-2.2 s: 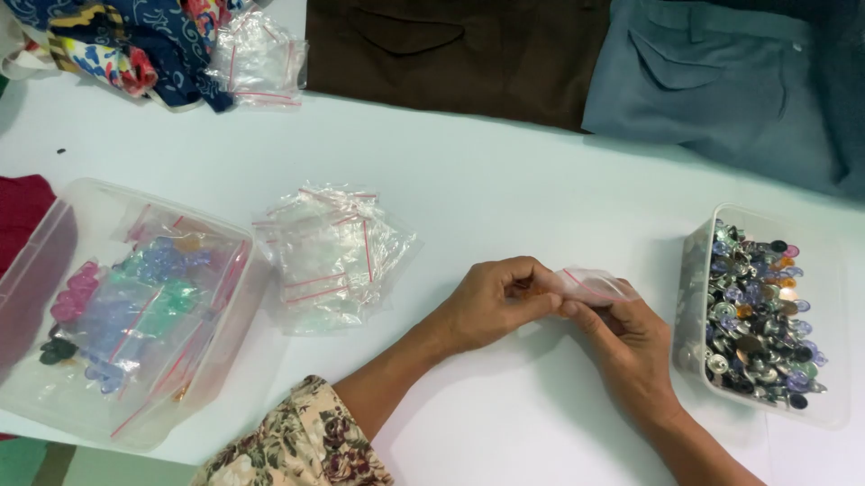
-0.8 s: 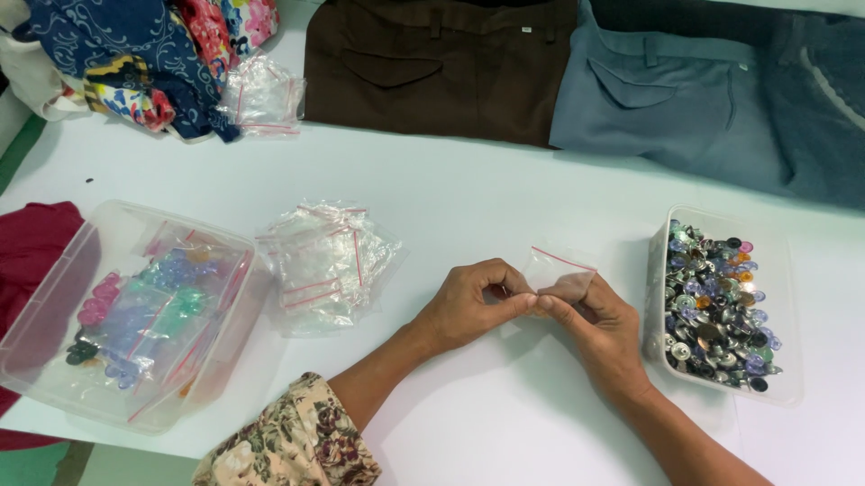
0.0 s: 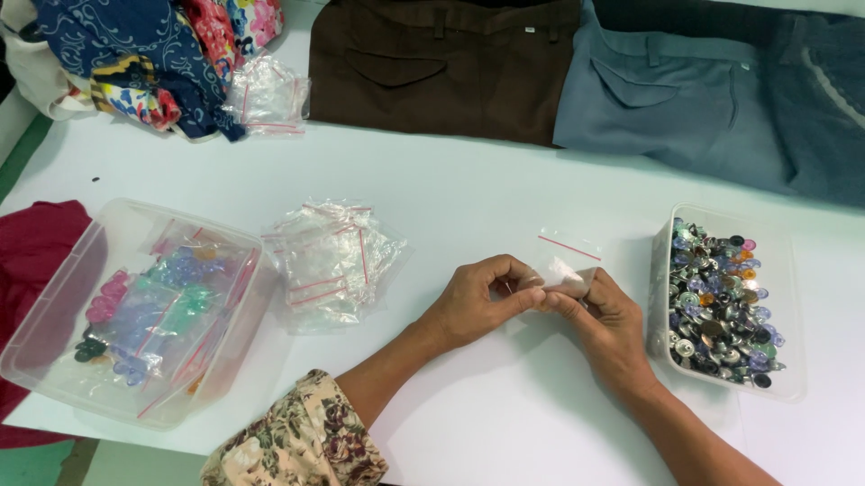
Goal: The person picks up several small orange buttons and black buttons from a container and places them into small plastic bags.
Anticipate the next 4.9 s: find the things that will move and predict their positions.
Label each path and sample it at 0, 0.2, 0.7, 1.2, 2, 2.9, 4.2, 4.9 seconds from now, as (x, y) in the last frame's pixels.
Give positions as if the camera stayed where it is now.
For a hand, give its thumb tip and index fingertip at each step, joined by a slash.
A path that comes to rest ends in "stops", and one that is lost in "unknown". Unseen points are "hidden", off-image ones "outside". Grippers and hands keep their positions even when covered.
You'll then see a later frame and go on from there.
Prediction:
small zip bag of orange buttons: (561, 267) (562, 265) (555, 283) (557, 296) (566, 294) (548, 293) (416, 289) (141, 306)
left hand: (539, 299)/(533, 289) (542, 297)/(531, 295) (544, 305)/(535, 301) (549, 311)/(544, 293) (550, 296)/(544, 287) (544, 285)/(542, 278) (390, 307)/(387, 300) (86, 306)/(49, 288)
right hand: (549, 295)/(546, 292) (552, 294)/(549, 291) (567, 293)/(564, 294) (570, 295)/(568, 294) (525, 308)/(523, 309) (563, 300)/(556, 283) (449, 277)/(447, 280) (133, 267)/(140, 255)

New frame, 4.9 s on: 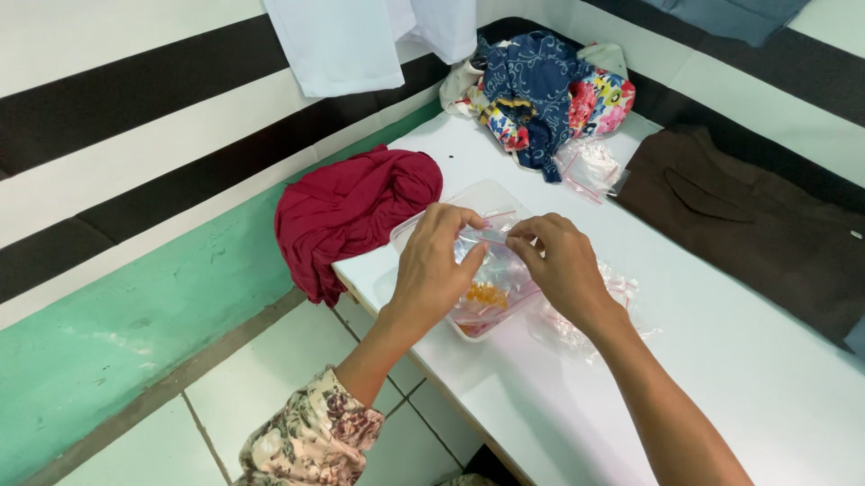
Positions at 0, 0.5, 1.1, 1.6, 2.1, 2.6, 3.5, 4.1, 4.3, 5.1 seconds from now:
small zip bag of orange buttons: (487, 267) (533, 269) (477, 293) stops
left hand: (484, 249)/(480, 226) (511, 294)/(513, 291) outside/(850, 476) outside outside outside outside outside outside outside
right hand: (511, 241)/(513, 235) (560, 277)/(558, 259) outside outside outside outside outside outside outside outside

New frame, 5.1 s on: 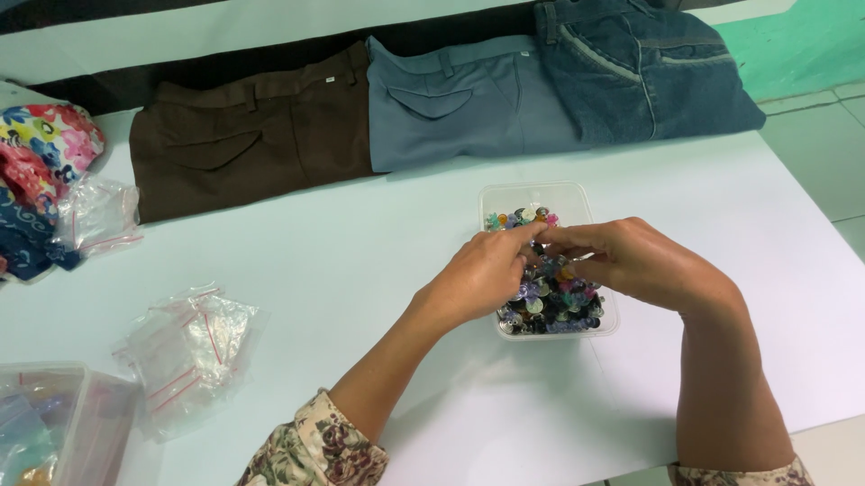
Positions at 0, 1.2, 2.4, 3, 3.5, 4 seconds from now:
left hand: (508, 261)/(551, 233) (526, 258)/(529, 253) (407, 309)/(405, 299) (497, 239)/(509, 243) (505, 232)/(507, 232) (427, 339)/(426, 333)
right hand: (583, 270)/(533, 237) (574, 273)/(558, 268) (427, 308)/(426, 304) (553, 282)/(544, 281) (565, 269)/(557, 264) (454, 345)/(441, 343)

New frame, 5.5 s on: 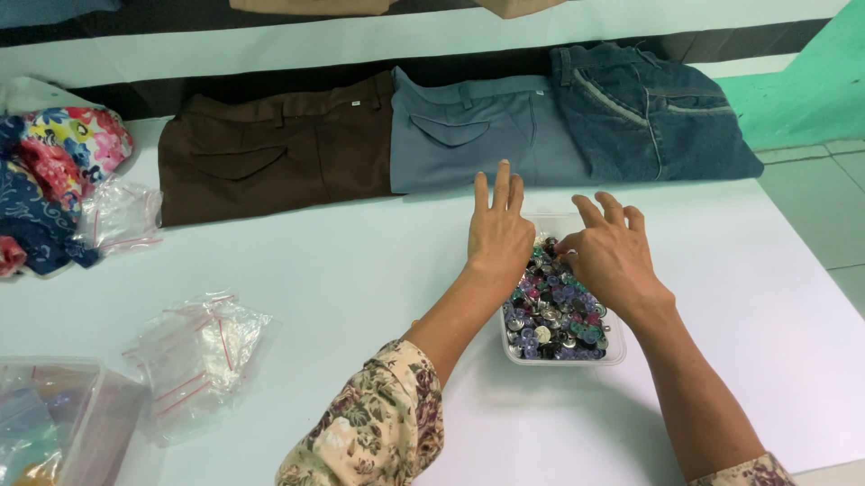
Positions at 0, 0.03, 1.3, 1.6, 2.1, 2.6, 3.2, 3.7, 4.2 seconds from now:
small orange button: hidden hidden (374, 392) (377, 393) (394, 402) stops
small orange button: hidden hidden hidden hidden hidden hidden hidden (578, 258) (598, 247)
left hand: (510, 250)/(507, 241) (511, 250)/(507, 241) (389, 380)/(387, 388) (386, 381)/(381, 390) (450, 317)/(456, 311) (499, 279)/(505, 285) (500, 304)/(503, 310) (498, 285)/(513, 303) (540, 285)/(545, 291)
right hand: (573, 261)/(566, 255) (573, 261)/(566, 255) (414, 382)/(413, 374) (412, 374)/(409, 378) (507, 308)/(503, 292) (544, 285)/(542, 271) (532, 347)/(530, 333) (581, 268)/(577, 261) (599, 254)/(600, 250)

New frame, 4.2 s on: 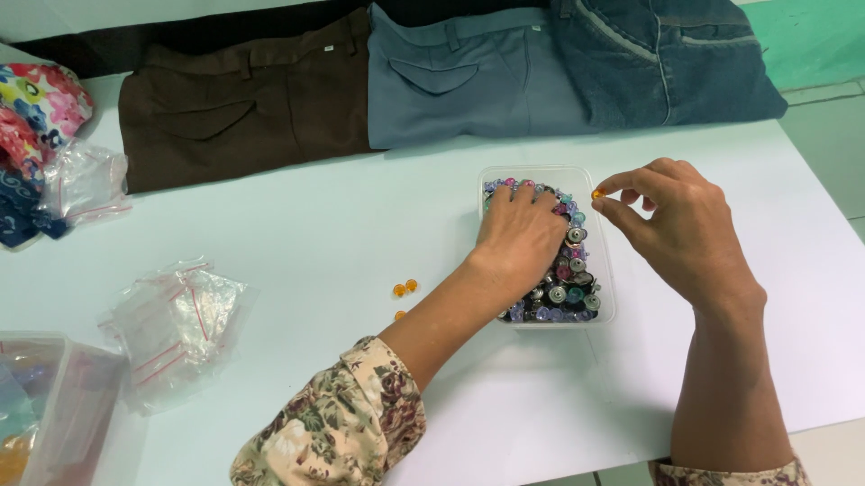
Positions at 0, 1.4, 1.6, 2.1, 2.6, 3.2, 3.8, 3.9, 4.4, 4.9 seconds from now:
small orange button: (597, 196) (582, 204) (573, 207) (570, 211) (570, 211) (567, 214) (432, 380) stops
left hand: (536, 240)/(542, 247) (525, 289)/(523, 303) (509, 299)/(519, 316) (509, 252)/(554, 256) (512, 269)/(528, 265) (512, 257)/(523, 258) (416, 395)/(413, 385) (411, 399)/(412, 391) (409, 399)/(411, 376) (471, 332)/(473, 314)
right hand: (598, 204)/(600, 200) (586, 210)/(581, 210) (576, 213)/(575, 210) (577, 217)/(573, 214) (576, 216)/(572, 212) (572, 221)/(569, 214) (440, 384)/(441, 371) (437, 383)/(439, 375) (430, 393)/(435, 376) (524, 249)/(522, 242)

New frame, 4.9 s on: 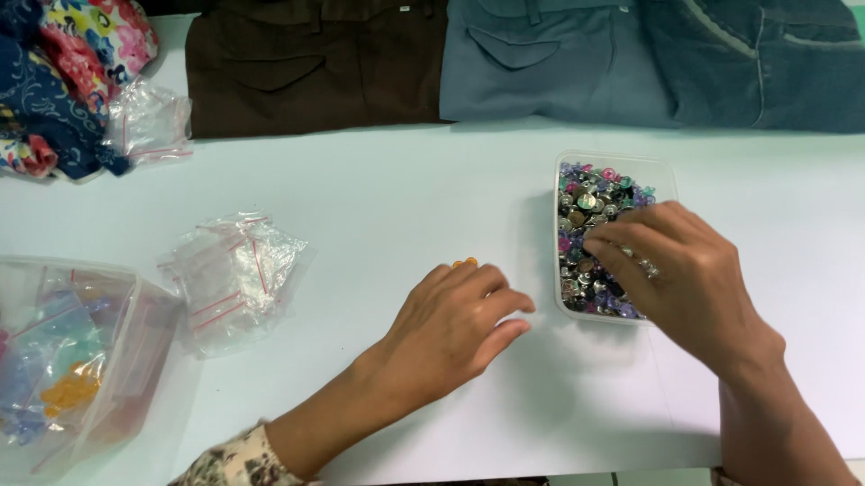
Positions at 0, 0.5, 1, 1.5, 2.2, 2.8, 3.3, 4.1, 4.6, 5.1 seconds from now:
small orange button: hidden hidden hidden (572, 188) (574, 197) (602, 205) (585, 210) (586, 213) (585, 199) (455, 233)
left hand: (523, 325)/(527, 308) (559, 231)/(561, 216) (575, 256)/(572, 225) (577, 260)/(577, 223) (574, 262)/(568, 218) (595, 218)/(598, 197) (585, 223)/(589, 205) (584, 223)/(587, 204) (583, 208)/(584, 188) (456, 237)/(457, 221)
right hand: (594, 246)/(593, 239) (587, 262)/(584, 244) (623, 235)/(606, 208) (618, 256)/(589, 235) (573, 204)/(575, 194) (608, 204)/(604, 209) (647, 216)/(591, 207) (615, 203)/(609, 204) (616, 206)/(615, 210) (502, 231)/(499, 222)

